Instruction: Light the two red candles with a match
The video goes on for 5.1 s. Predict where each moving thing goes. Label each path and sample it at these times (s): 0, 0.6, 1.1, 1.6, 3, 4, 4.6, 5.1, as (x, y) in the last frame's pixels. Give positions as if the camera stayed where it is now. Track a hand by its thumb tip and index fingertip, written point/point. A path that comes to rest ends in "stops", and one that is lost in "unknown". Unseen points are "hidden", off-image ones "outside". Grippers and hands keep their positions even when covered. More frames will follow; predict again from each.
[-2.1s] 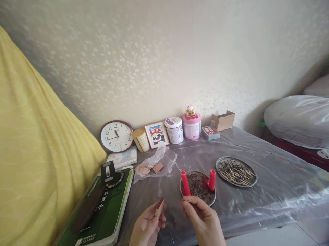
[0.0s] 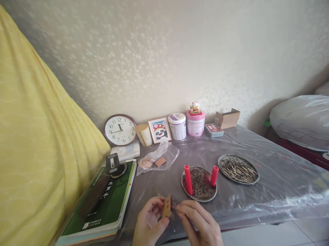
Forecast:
small brown matchbox: (167, 206) (167, 207) (163, 206) (171, 218) (152, 198) (148, 194) stops
wooden matchstick: (175, 209) (173, 210) (180, 199) hidden (185, 192) (186, 193) (185, 194) (184, 195)
left hand: (166, 218)/(163, 207) (166, 219)/(163, 210) (161, 216)/(158, 207) (168, 227)/(163, 215) (151, 205)/(150, 200) (146, 198)/(147, 195) (147, 198)/(147, 195) (150, 199)/(149, 196)
right hand: (182, 215)/(176, 212) (180, 221)/(174, 215) (186, 202)/(181, 200) (184, 205)/(179, 204) (192, 191)/(187, 191) (191, 189)/(191, 200) (189, 191)/(189, 198) (188, 191)/(188, 198)

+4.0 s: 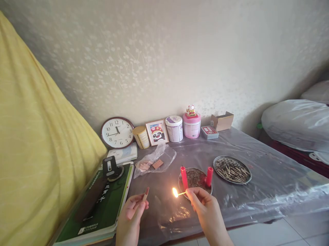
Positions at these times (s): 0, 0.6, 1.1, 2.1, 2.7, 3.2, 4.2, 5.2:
wooden matchstick: (182, 193) (181, 194) (180, 195) (181, 190) (190, 173) (191, 166) (189, 167) (220, 167)
right hand: (187, 189)/(187, 200) (185, 191)/(185, 198) (184, 192)/(184, 198) (187, 185)/(186, 194) (196, 175)/(195, 175) (197, 169)/(195, 170) (194, 169)/(193, 171) (227, 170)/(224, 172)

